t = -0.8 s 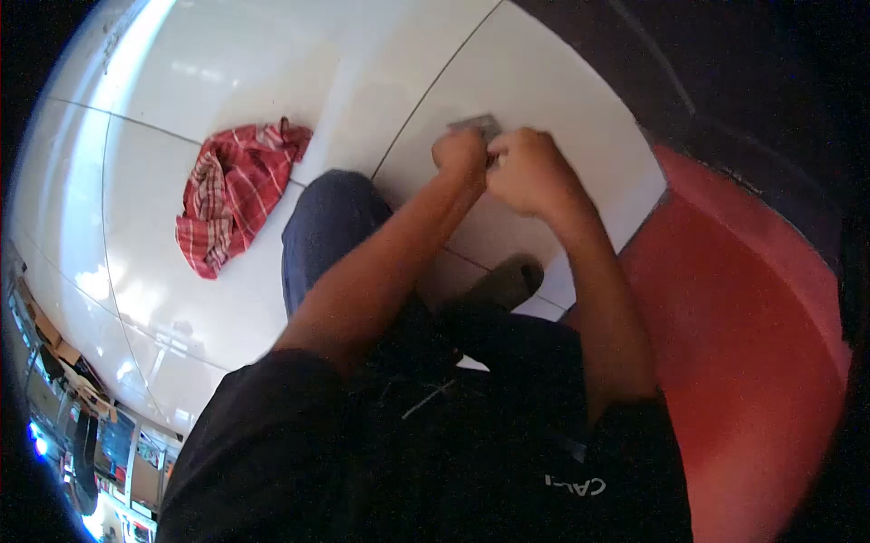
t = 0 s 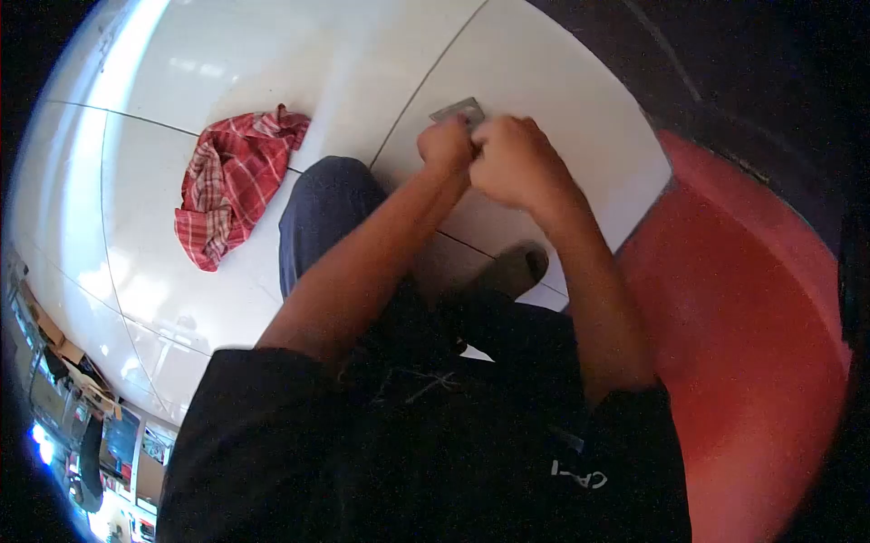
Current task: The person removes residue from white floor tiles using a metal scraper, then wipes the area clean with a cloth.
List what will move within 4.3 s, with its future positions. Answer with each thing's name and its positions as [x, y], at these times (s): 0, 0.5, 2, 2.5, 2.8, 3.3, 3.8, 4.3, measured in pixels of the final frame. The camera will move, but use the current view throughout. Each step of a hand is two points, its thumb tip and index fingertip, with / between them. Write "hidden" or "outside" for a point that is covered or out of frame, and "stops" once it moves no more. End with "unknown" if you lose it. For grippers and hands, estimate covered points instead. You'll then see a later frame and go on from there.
metal scraper: [466, 117] [472, 59] [563, 68] [527, 37] [500, 68] [521, 38] [536, 61] [566, 99]
left hand: [464, 114]/[457, 115] [461, 76]/[462, 83] [547, 94]/[541, 92] [519, 59]/[507, 62] [494, 59]/[488, 66] [506, 62]/[494, 56] [523, 62]/[514, 59] [558, 97]/[546, 101]
right hand: [484, 141]/[485, 130] [496, 109]/[496, 102] [566, 110]/[571, 105] [542, 76]/[545, 72] [517, 97]/[516, 89] [535, 68]/[535, 66] [546, 86]/[549, 86] [572, 129]/[576, 121]

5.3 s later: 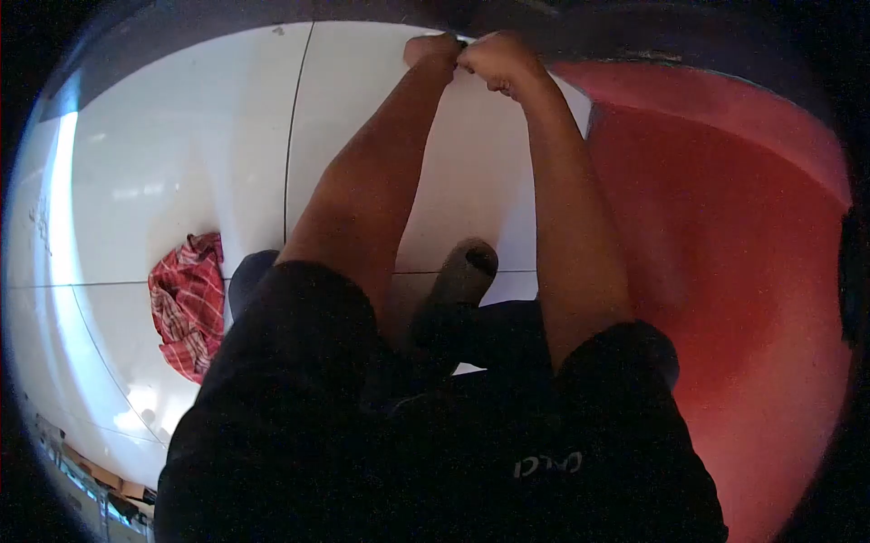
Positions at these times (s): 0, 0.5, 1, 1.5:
metal scraper: [464, 42] [451, 76] [428, 101] [431, 98]
left hand: [457, 63]/[441, 65] [437, 82]/[423, 84] [421, 92]/[417, 100] [424, 86]/[417, 99]
right hand: [460, 70]/[477, 81] [456, 106]/[461, 102] [437, 121]/[444, 113] [435, 120]/[443, 121]

